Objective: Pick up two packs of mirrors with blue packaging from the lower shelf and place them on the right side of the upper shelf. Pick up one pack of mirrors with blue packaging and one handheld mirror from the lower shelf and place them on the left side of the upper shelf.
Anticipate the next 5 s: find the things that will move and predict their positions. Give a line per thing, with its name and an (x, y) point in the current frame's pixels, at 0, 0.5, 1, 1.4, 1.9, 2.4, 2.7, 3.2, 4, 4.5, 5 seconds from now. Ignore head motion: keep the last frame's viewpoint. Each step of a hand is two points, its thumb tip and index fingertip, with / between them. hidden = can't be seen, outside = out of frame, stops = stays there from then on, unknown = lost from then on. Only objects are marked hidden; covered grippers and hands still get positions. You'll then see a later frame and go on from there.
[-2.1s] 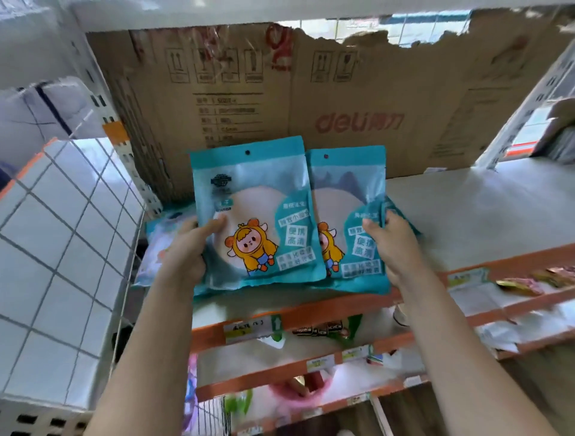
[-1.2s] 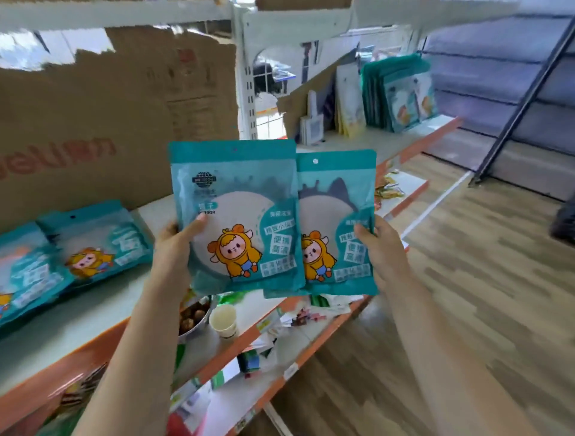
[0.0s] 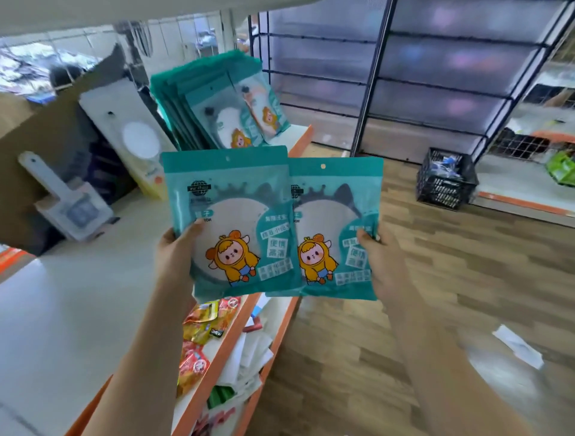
teal mirror pack with dark crown rim: (232, 222) (280, 167) (284, 143) (254, 121) (233, 120) (229, 134) (224, 131) (222, 134) stops
teal mirror pack with dark crown rim: (332, 228) (355, 161) (342, 137) (306, 106) (270, 104) (261, 103) (262, 102) (259, 105) (260, 107) (260, 107) hidden
left hand: (203, 221)/(195, 222) (266, 164)/(260, 165) (275, 137)/(271, 139) (246, 113)/(240, 116) (227, 123)/(236, 114) (253, 145)/(224, 131) (245, 148)/(226, 126) (251, 149)/(225, 133) (257, 159)/(230, 150) (274, 180)/(249, 174) (290, 261)/(263, 275)
right hand: (357, 232)/(354, 223) (372, 161)/(372, 155) (357, 131)/(353, 130) (317, 100)/(316, 98) (280, 98)/(277, 96) (270, 113)/(267, 90) (270, 116)/(271, 80) (268, 131)/(261, 96) (280, 136)/(274, 116) (286, 147)/(276, 144) (276, 201)/(259, 200)

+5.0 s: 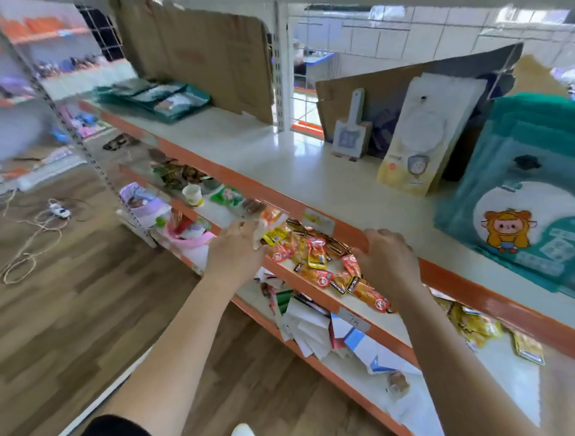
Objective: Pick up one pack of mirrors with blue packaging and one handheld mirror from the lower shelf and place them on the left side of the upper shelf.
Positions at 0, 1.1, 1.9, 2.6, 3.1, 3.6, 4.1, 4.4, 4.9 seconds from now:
beige square handheld mirror: hidden (135, 83) (135, 83) (135, 83) (135, 83) (137, 81) (124, 72) (118, 71) (132, 99)
teal mirror pack with yellow crown rim: hidden (130, 90) (130, 90) (130, 90) (130, 90) (130, 89) (130, 87) (132, 87) (142, 108)
left hand: (267, 241)/(256, 216) (101, 175)/(91, 161) (58, 138)/(55, 130) (69, 109)/(71, 103) (107, 80)/(110, 75) (138, 84)/(144, 81) (130, 76)/(127, 73) (126, 71)/(124, 68) (146, 97)/(144, 94)
right hand: (355, 244)/(363, 233) (160, 160)/(168, 156) (103, 123)/(114, 124) (113, 92)/(120, 90) (134, 83)/(147, 81) (141, 88)/(148, 89) (144, 88)/(147, 87) (143, 88)/(152, 88) (154, 119)/(158, 115)

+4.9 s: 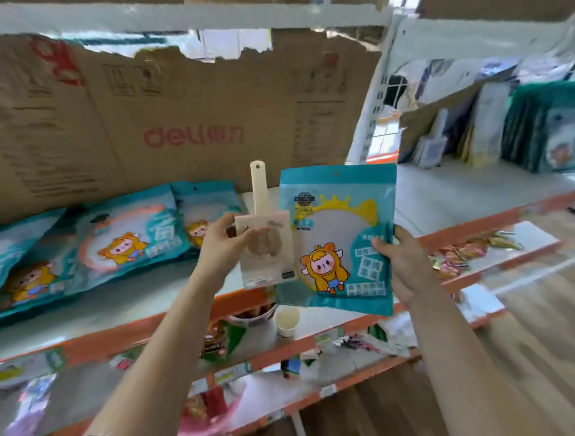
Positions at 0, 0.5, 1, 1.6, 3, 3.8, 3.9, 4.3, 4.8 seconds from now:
beige square handheld mirror: (265, 244) (414, 237) (461, 193) (457, 164) (434, 152) stops
teal mirror pack with yellow crown rim: (337, 238) (488, 254) (531, 199) (528, 167) (521, 153) outside outside outside (569, 135)
left hand: (258, 227)/(253, 225) (408, 218)/(409, 216) (454, 179)/(459, 175) (450, 156)/(457, 149) (436, 149)/(419, 139) (527, 160)/(517, 142) (537, 157)/(527, 139) (543, 158)/(528, 141) (532, 167)/(518, 153)
right hand: (367, 239)/(368, 229) (514, 259)/(515, 251) (552, 205)/(555, 199) (542, 170)/(542, 165) (533, 155)/(530, 150) outside outside (573, 163)/outside (560, 151)/(574, 124)

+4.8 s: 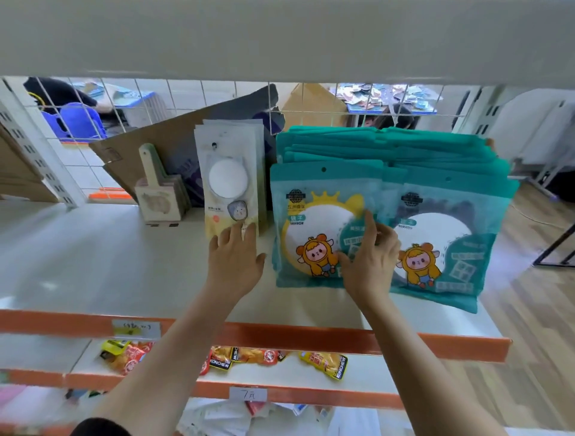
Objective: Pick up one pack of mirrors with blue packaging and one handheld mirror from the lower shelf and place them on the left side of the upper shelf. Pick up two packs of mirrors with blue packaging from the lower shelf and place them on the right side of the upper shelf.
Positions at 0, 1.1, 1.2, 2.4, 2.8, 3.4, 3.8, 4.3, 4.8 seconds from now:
teal mirror pack with yellow crown rim: (326, 226) (317, 234) stops
left hand: (260, 261)/(246, 232) (76, 315)/(58, 284) (23, 338)/(6, 307) outside outside outside outside outside outside
right hand: (338, 248)/(370, 209) (157, 303)/(167, 279) (105, 320)/(122, 294) outside outside outside outside outside outside

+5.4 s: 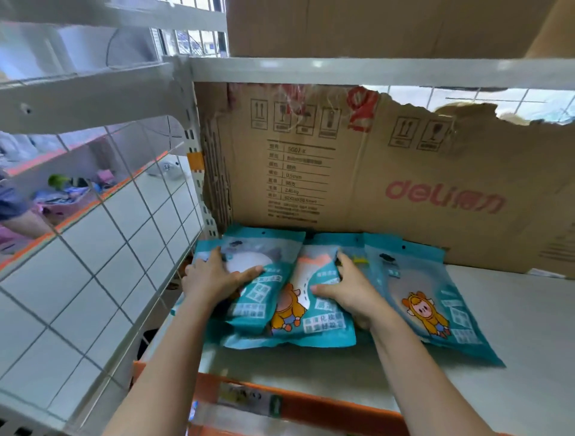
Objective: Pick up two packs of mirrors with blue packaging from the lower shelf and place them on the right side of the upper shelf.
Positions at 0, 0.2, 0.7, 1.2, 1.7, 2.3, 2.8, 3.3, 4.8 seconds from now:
teal mirror pack with dark crown rim: (254, 274) (255, 280) (264, 277) (345, 287) outside hidden hidden hidden outside
teal mirror pack with orange crown rim: (307, 295) (310, 297) (336, 294) (454, 323) outside hidden hidden hidden outside
left hand: (263, 268)/(219, 249) (256, 266)/(210, 250) (250, 272)/(234, 264) (316, 270)/(305, 270) outside outside outside outside outside
right hand: (310, 290)/(325, 257) (318, 297)/(317, 284) (342, 296)/(341, 283) (471, 356)/(470, 329) outside unknown

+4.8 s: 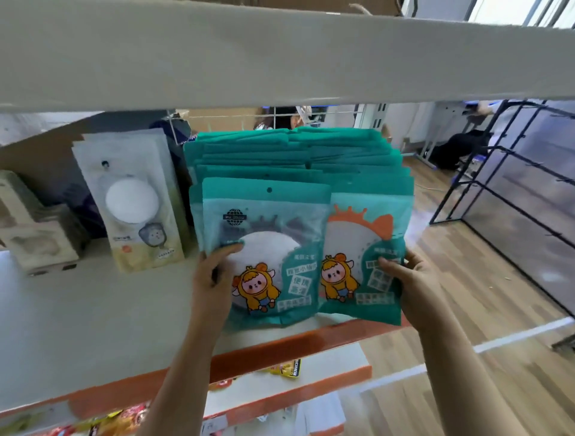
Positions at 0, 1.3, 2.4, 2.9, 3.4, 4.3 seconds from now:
teal mirror pack with dark crown rim: (264, 252) (279, 238) (255, 274) hidden hidden hidden
teal mirror pack with orange crown rim: (361, 249) (366, 223) (313, 295) hidden hidden hidden
left hand: (228, 264)/(244, 248) (273, 283)/(239, 247) outside unknown
right hand: (376, 264)/(376, 250) (359, 256)/(382, 215) (86, 423)/(95, 367) outside outside outside

